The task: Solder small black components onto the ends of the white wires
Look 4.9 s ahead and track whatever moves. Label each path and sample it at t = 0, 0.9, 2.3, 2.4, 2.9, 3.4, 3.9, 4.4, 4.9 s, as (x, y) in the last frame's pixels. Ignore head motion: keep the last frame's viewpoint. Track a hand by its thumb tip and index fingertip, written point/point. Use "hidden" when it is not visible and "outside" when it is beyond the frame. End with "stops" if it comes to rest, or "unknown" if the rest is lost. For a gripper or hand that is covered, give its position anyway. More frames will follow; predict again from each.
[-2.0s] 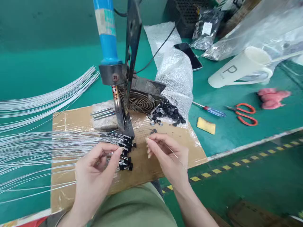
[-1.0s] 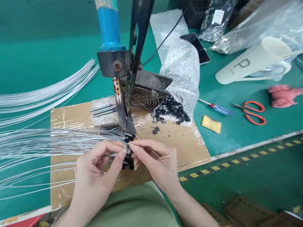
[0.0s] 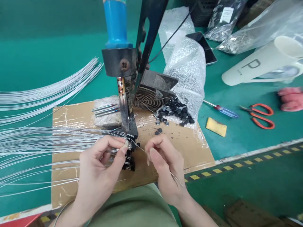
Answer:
thin silver solder wire: (144, 151) (164, 160) (164, 158) (164, 158) (164, 159) (164, 159) (163, 160) stops
white wire pair: (115, 151) (111, 142) stops
small black component: (129, 144) (127, 135) stops
left hand: (126, 145)/(126, 152) (123, 138)/(123, 142) (122, 137)/(122, 139) (122, 136)/(122, 139) (122, 137)/(122, 139) (122, 137)/(122, 140) stops
right hand: (149, 148)/(145, 155) (140, 143)/(147, 154) (139, 143)/(146, 153) stops

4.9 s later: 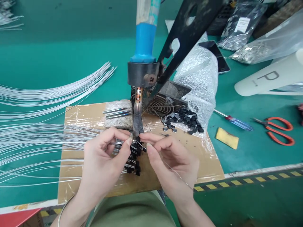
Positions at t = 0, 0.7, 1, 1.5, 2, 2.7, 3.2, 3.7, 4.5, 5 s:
thin silver solder wire: (171, 168) (170, 168) (170, 169) (169, 169) (169, 170) (169, 171) (169, 171) (222, 154) (218, 154) (232, 164)
white wire pair: hidden hidden hidden hidden hidden hidden hidden hidden (62, 89) (51, 125)
left hand: (131, 140)/(132, 145) (131, 141)/(133, 145) (131, 141)/(131, 146) (131, 141)/(132, 146) (129, 141)/(131, 146) (128, 141)/(131, 148) (129, 142)/(130, 148) (88, 129)/(89, 126) (61, 88)/(61, 93) (43, 123)/(45, 131)
right hand: (147, 146)/(152, 156) (146, 146)/(152, 157) (146, 147)/(151, 157) (145, 147)/(150, 157) (145, 147)/(149, 157) (144, 148)/(147, 157) (145, 147)/(148, 156) (199, 130)/(205, 138) (193, 128)/(200, 135) (215, 134)/(210, 142)

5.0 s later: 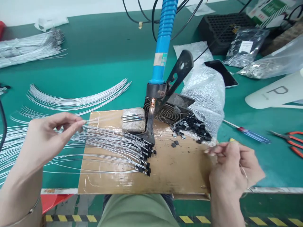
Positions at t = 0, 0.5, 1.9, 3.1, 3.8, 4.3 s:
thin silver solder wire: (243, 170) (177, 183) (183, 179) (175, 178) (173, 166) (175, 166)
white wire pair: (86, 122) (100, 167) (109, 168) (134, 163) (132, 156) (134, 157)
left hand: (82, 120)/(82, 126) (95, 167)/(93, 168) (107, 168)/(105, 172) (144, 161)/(144, 169) (142, 154)/(141, 162) (143, 156)/(143, 163)
right hand: (223, 140)/(220, 149) (145, 170)/(148, 176) (161, 159)/(153, 167) (149, 160)/(149, 167) (150, 157)/(147, 156) (150, 155)/(149, 159)

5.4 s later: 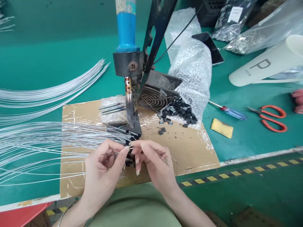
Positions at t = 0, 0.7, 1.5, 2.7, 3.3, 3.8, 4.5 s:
thin silver solder wire: (162, 159) (159, 158) (160, 156) (186, 156) (171, 152) (163, 155) (162, 158)
small black component: (160, 132) (160, 132) (160, 132) (160, 132) (142, 143) (133, 147) (132, 148)
right hand: (140, 146)/(131, 147) (133, 149)/(131, 152) (135, 149)/(133, 154) (160, 132)/(160, 134) (145, 142)/(145, 142) (136, 146)/(135, 145) (136, 147)/(132, 146)

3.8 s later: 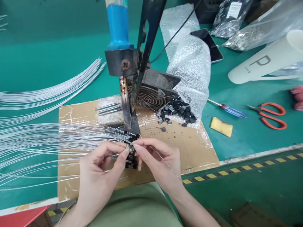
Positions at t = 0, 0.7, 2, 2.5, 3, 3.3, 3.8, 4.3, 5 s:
thin silver solder wire: (162, 157) (161, 160) (164, 165) (165, 159) (165, 155) (165, 155) (165, 156) (166, 157) (164, 158)
white wire pair: (115, 155) (115, 154) (114, 145) (113, 141) (112, 137) stops
small black component: (131, 148) (130, 149) (128, 136) (128, 134) stops
left hand: (127, 150)/(127, 154) (128, 150)/(127, 156) (126, 140)/(125, 143) (126, 137)/(124, 140) (125, 134)/(124, 135) stops
right hand: (134, 147)/(133, 147) (134, 148)/(130, 148) (142, 147)/(149, 156) (141, 142)/(147, 151) (142, 138)/(147, 149) (142, 138)/(147, 149) (142, 139)/(147, 149) (141, 138)/(146, 148) (139, 141)/(146, 149)

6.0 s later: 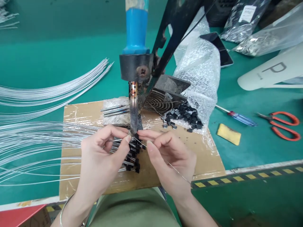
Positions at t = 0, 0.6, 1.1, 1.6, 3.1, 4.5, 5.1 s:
thin silver solder wire: (170, 165) (169, 166) (167, 166) (167, 166) (164, 166) stops

